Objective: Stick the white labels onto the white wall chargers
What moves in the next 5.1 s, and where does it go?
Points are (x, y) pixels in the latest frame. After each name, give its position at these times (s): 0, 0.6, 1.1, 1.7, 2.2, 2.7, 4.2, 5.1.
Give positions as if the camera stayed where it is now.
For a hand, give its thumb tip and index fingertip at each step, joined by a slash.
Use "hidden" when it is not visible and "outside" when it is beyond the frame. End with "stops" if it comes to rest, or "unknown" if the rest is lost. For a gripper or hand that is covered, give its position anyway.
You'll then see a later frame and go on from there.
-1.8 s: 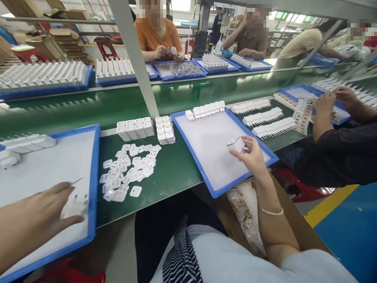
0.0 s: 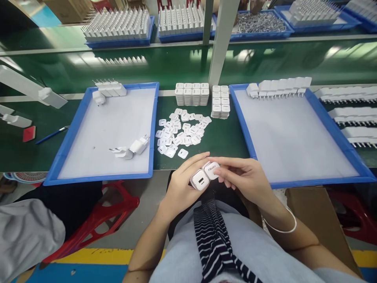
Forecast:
pair of white wall chargers: (205, 176) (208, 178) (211, 180) (195, 172) (198, 175) (208, 183) (208, 173) (209, 171)
white square label: (213, 170) (214, 172) (215, 173) (196, 170) (200, 174) (214, 181) (214, 163) (215, 167)
white square label: hidden hidden hidden (214, 167) (206, 160) (212, 164) (207, 177) (203, 175)
left hand: (209, 178)/(214, 161) (209, 179)/(216, 163) (210, 182)/(218, 165) (205, 185)/(205, 161) (208, 191)/(208, 165) (212, 189)/(217, 173) (214, 174)/(215, 158) (218, 176)/(216, 159)
right hand: (214, 171)/(206, 162) (213, 174)/(218, 161) (213, 174)/(225, 162) (219, 159)/(215, 155) (211, 161)/(213, 166) (219, 164)/(212, 161) (210, 177)/(212, 171) (211, 172)/(223, 168)

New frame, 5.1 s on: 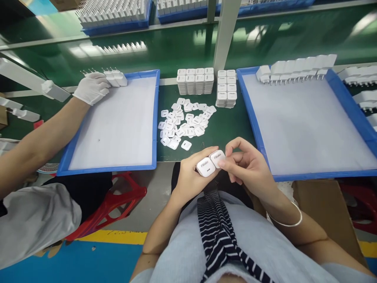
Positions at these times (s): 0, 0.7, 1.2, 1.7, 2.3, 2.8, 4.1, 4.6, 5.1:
pair of white wall chargers: (211, 163) (200, 157) (110, 145) (113, 148) stops
pair of white wall chargers: (269, 72) (269, 72) (269, 72) (264, 70) (239, 117) (219, 148) (166, 166) (172, 163) (199, 158)
white square label: (218, 158) (206, 151) hidden hidden hidden hidden hidden hidden hidden
white square label: (206, 167) (197, 161) hidden hidden hidden hidden hidden hidden hidden
white square label: hidden hidden hidden hidden hidden hidden hidden (202, 122) (211, 139)
left hand: (221, 167)/(219, 150) (200, 159)/(202, 142) (134, 136)/(123, 143) (145, 140)/(144, 135) (225, 147)/(217, 126) (223, 159)/(210, 148) (181, 164)/(170, 152) (185, 162)/(174, 149) (212, 165)/(206, 147)
right hand: (214, 164)/(226, 159) (208, 172)/(217, 151) (250, 113)/(254, 106) (252, 83)/(272, 69) (226, 126)/(241, 102) (228, 155)/(228, 139) (207, 116)/(203, 118) (201, 126)/(202, 119) (208, 140)/(210, 139)

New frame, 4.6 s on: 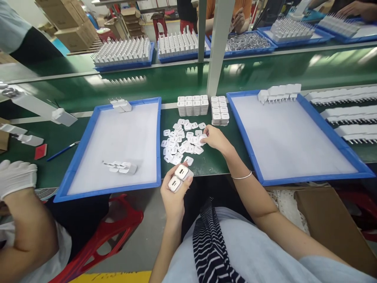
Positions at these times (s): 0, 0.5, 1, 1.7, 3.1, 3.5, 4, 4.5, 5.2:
pair of white wall chargers: (179, 178) (205, 170) (215, 169) (214, 172) (218, 175) (191, 176) (187, 177) (197, 171) (206, 173)
white square label: (203, 138) (213, 152) (234, 156) (223, 164) (219, 169) (194, 171) (192, 173) (201, 163) (207, 164)
white square label: hidden hidden hidden hidden hidden hidden (198, 139) (204, 172) (205, 176)
left hand: (191, 176)/(180, 165) (217, 177)/(210, 160) (223, 174)/(220, 158) (218, 172)/(217, 158) (222, 174)/(222, 161) (202, 177)/(193, 164) (199, 179)/(191, 166) (206, 170)/(203, 157) (208, 174)/(205, 156)
right hand: (202, 142)/(203, 136) (212, 154)/(213, 153) (231, 158)/(230, 152) (224, 165)/(224, 160) (216, 172)/(229, 161) (210, 146)/(210, 144) (199, 141)/(195, 140) (206, 173)/(206, 166) (204, 182)/(208, 174)

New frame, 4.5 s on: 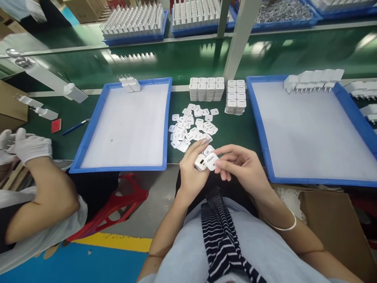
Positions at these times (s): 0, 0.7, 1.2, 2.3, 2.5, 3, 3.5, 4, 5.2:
pair of white wall chargers: (204, 159) (214, 161) (214, 161) (209, 165) (206, 161) (117, 150) (133, 135) (135, 145) (135, 145)
pair of white wall chargers: (295, 81) (295, 81) (295, 81) (295, 81) (295, 81) (295, 81) (295, 81) (294, 78) (207, 147)
white square label: (209, 151) (215, 152) (215, 154) (213, 160) (207, 155) hidden hidden hidden hidden
white square label: (211, 161) (213, 165) (211, 166) (202, 172) (201, 168) hidden hidden hidden hidden
left hand: (213, 159)/(211, 145) (214, 163)/(214, 144) (215, 161)/(213, 144) (214, 165)/(208, 146) (207, 164)/(204, 146) (137, 150)/(145, 141) (147, 145)/(149, 142) (184, 157)/(183, 148) (215, 153)/(204, 139)
right hand: (215, 162)/(215, 155) (211, 171)/(215, 163) (210, 168)/(229, 156) (205, 176)/(223, 163) (197, 177)/(215, 162) (224, 163)/(227, 157) (264, 142)/(258, 142) (283, 78)/(302, 72) (208, 163)/(217, 142)

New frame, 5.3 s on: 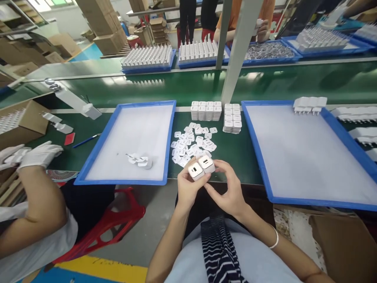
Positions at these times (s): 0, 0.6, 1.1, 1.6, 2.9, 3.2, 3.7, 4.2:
pair of white wall chargers: (201, 167) (199, 171) (202, 165) (204, 160) (204, 176) (204, 176) (209, 182) (212, 184)
white square label: hidden hidden hidden hidden (228, 169) (221, 170) (218, 177) (217, 178)
left hand: (211, 173)/(201, 158) (201, 173)/(200, 164) (207, 175)/(201, 160) (211, 167)/(206, 155) (210, 180)/(207, 164) (210, 180)/(208, 164) (215, 188)/(213, 167) (217, 188)/(218, 169)
right hand: (206, 183)/(212, 163) (204, 182)/(211, 172) (207, 173)/(212, 164) (210, 165)/(211, 160) (227, 169)/(226, 171) (227, 168)/(221, 170) (219, 178)/(216, 172) (219, 178)/(216, 173)

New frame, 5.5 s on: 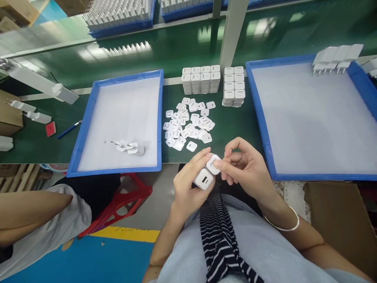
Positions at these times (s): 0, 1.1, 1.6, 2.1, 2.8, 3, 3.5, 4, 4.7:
pair of white wall chargers: (209, 173) (195, 167) (196, 166) (205, 168) (208, 168) stops
white square label: (214, 164) (202, 162) (201, 162) (211, 164) (215, 158) (215, 158) (215, 157) (216, 157) hidden
white square label: hidden (213, 142) (208, 142) (216, 152) (208, 171) stops
left hand: (213, 174)/(215, 157) (207, 173)/(202, 155) (206, 172)/(202, 155) (216, 175)/(215, 158) (219, 174)/(218, 153) stops
right hand: (211, 164)/(227, 159) (211, 144)/(215, 143) (212, 142)/(212, 147) (221, 155)/(216, 151) (211, 173)/(210, 167) (209, 174)/(208, 170) (208, 176)/(207, 167) (208, 173)/(208, 168) (208, 174)/(209, 164)

